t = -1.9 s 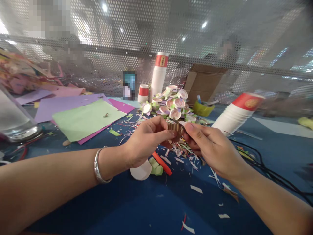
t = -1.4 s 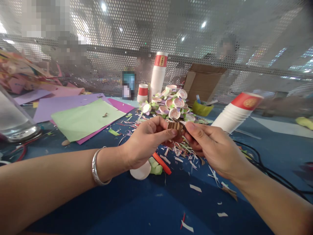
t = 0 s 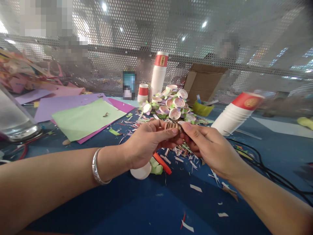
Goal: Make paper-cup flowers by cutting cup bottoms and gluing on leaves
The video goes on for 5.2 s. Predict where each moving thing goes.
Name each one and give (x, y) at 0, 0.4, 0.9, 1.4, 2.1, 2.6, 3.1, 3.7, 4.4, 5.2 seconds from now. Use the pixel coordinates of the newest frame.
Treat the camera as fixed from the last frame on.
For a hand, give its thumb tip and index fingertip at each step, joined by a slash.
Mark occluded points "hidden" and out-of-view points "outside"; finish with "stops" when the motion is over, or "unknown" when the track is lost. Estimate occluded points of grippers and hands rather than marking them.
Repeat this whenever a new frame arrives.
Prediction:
small brown corrugated cardboard piece: (172, 128) (171, 128) (171, 129) (175, 131) (175, 131) (173, 132) (175, 138) (174, 132) stops
small dark thread snips: (182, 128) (183, 126) (183, 130) (185, 132) (183, 131) (184, 130) (186, 127) (181, 128) (187, 136) (185, 132)
left hand: (181, 128)/(174, 130) (182, 127)/(175, 134) (188, 131)/(175, 139) (186, 130)/(179, 139) (182, 127)/(176, 136) (183, 130)/(178, 134) (187, 149)/(179, 146) (180, 129)/(177, 136) (179, 129)/(173, 135) (178, 131)/(169, 130)
right hand: (183, 123)/(184, 143) (185, 121)/(189, 142) (179, 125)/(191, 144) (182, 126)/(190, 145) (184, 126)/(194, 145) (186, 122)/(190, 141) (176, 131)/(181, 141) (180, 129)/(188, 143) (183, 124)/(194, 140) (182, 125)/(186, 141)

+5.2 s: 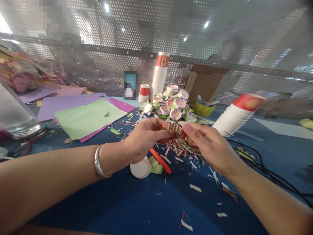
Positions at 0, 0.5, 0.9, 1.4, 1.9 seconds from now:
small brown corrugated cardboard piece: (175, 131) (175, 132) (173, 133) (173, 142) (171, 174)
small dark thread snips: (185, 132) (188, 124) (188, 121) (184, 131) (178, 158)
left hand: (179, 131)/(169, 130) (184, 136)/(172, 131) (178, 131)/(171, 128) (174, 136)/(171, 137) (136, 107)/(135, 107)
right hand: (182, 125)/(186, 141) (177, 130)/(184, 137) (179, 125)/(177, 133) (173, 137)/(176, 145) (168, 167)/(180, 170)

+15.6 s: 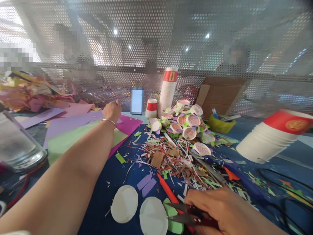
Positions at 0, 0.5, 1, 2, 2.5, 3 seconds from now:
left hand: (121, 102)/(117, 103) (124, 95)/(125, 98) (136, 107)/(133, 105) (137, 112)/(133, 107) stops

